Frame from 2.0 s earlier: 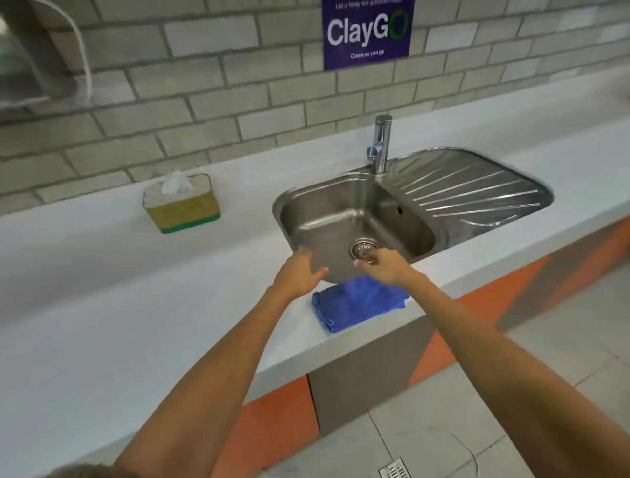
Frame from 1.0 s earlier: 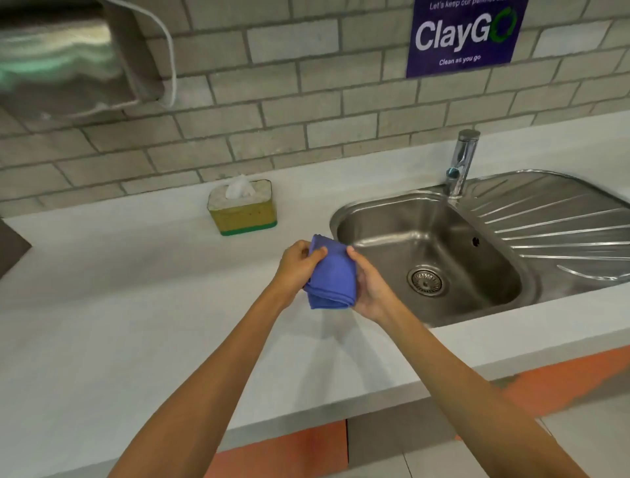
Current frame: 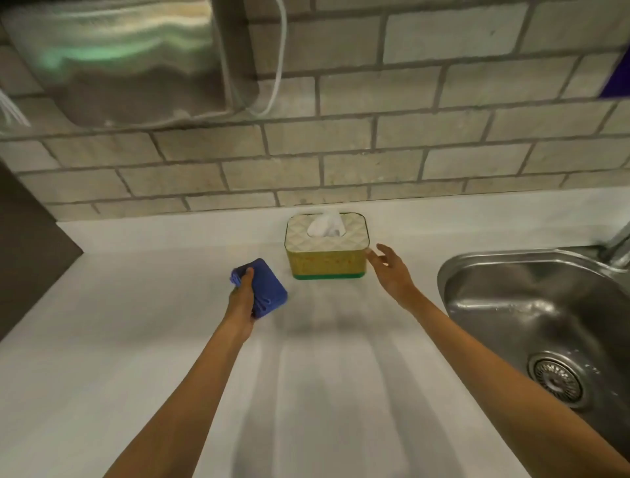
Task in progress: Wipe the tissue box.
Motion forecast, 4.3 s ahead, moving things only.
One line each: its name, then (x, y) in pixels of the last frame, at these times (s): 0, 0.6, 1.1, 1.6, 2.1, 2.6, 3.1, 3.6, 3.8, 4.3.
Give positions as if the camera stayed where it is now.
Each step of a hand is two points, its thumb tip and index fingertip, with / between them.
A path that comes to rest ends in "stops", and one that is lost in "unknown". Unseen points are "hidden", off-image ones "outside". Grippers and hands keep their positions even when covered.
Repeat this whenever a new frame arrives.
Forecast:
blue rag: (261, 288) (280, 252) (267, 298) (263, 303) (273, 295) (290, 289) (296, 297) (313, 302) (311, 315) (307, 311)
yellow and green tissue box: (327, 246) (329, 248) (330, 308) (326, 317) (333, 309) (337, 312) (334, 312) (324, 311) (322, 311) (319, 308)
left hand: (251, 273)/(260, 283) (287, 244)/(286, 249) (273, 282)/(277, 306) (277, 279)/(270, 303) (282, 300)/(268, 282) (312, 284)/(274, 265) (308, 293)/(289, 269) (335, 300)/(317, 277) (326, 325)/(317, 295) (327, 306)/(305, 288)
right hand: (367, 249)/(375, 245) (363, 253)/(364, 245) (375, 300)/(377, 297) (373, 296)/(378, 285) (370, 277)/(361, 278) (362, 287)/(367, 278) (363, 286)/(375, 277) (358, 289)/(373, 278) (356, 291)/(373, 279) (351, 291)/(373, 279)

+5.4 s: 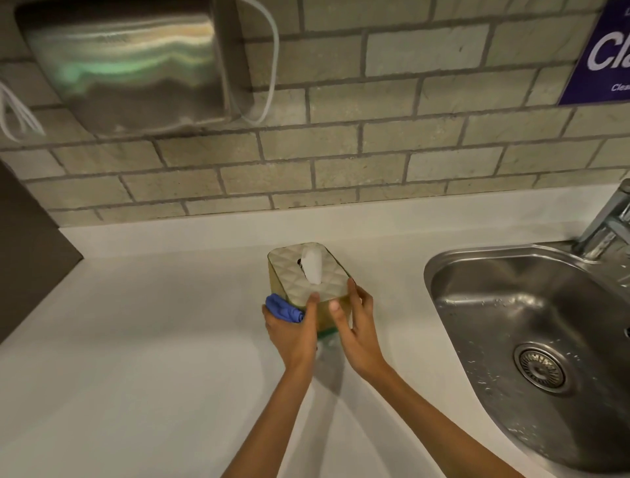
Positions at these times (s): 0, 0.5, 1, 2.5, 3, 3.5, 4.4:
blue rag: (285, 309) (275, 319) (281, 320) (284, 280) (290, 292) (292, 291) (314, 283)
yellow and green tissue box: (310, 287) (308, 291) (324, 295) (336, 296) (333, 295) (328, 294) (322, 291)
left hand: (314, 291)/(290, 299) (302, 302)/(273, 311) (295, 302)/(280, 297) (298, 275)/(271, 255) (304, 294)/(296, 271) (303, 290)/(294, 270) (333, 282)/(322, 262)
right hand: (333, 298)/(346, 273) (298, 366)/(328, 309) (380, 277)/(387, 266) (368, 270)/(361, 282) (364, 275)/(352, 286) (364, 276)/(353, 289) (358, 277)/(347, 289)

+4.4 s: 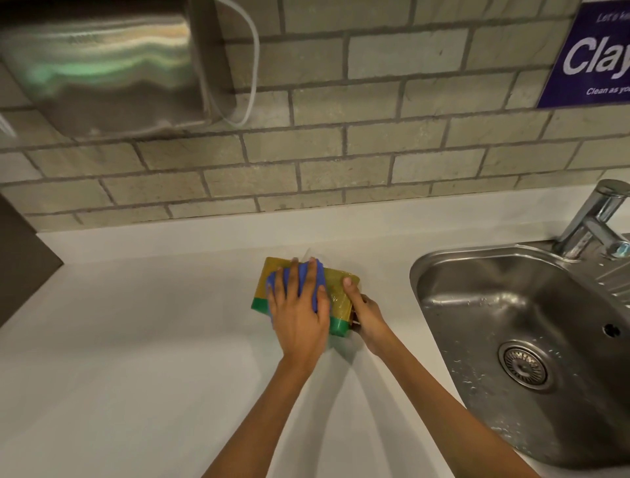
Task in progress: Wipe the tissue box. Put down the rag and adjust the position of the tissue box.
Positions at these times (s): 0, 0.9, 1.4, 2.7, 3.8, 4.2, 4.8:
blue rag: (298, 287) (323, 301) (312, 302) (268, 325) (431, 411) outside outside
left hand: (316, 286)/(307, 266) (348, 311)/(343, 284) (330, 306)/(322, 280) (279, 304)/(269, 316) (376, 353)/(411, 368) (487, 448)/(482, 440) outside
right hand: (342, 280)/(333, 292) (353, 273)/(332, 289) (341, 274)/(333, 288) (306, 330)/(324, 316) (441, 377)/(427, 368) (590, 445)/(572, 432) outside

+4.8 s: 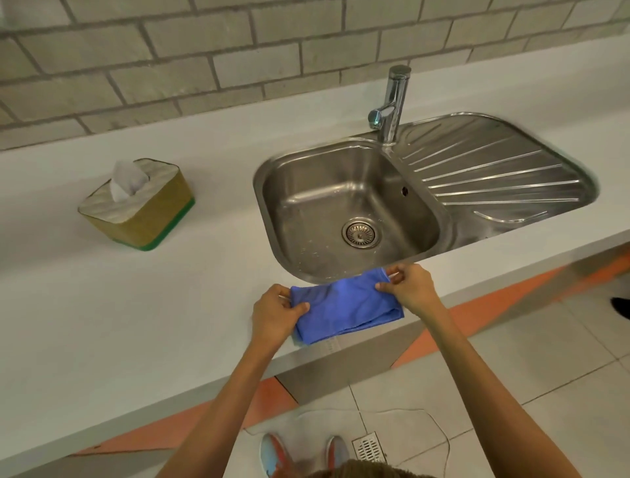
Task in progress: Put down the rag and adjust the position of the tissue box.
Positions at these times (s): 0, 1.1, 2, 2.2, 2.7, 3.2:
yellow and green tissue box: (139, 204) (139, 204) (147, 178) (144, 169) (141, 158) (140, 158)
left hand: (306, 303)/(291, 296) (119, 221)/(117, 227) (97, 166)/(104, 184) (97, 155)/(101, 171) (104, 145)/(100, 159) (101, 145)/(89, 157)
right hand: (374, 285)/(384, 277) (192, 190)/(209, 179) (176, 169)/(190, 164) (174, 164)/(186, 159) (169, 153)/(183, 150) (167, 156)/(188, 150)

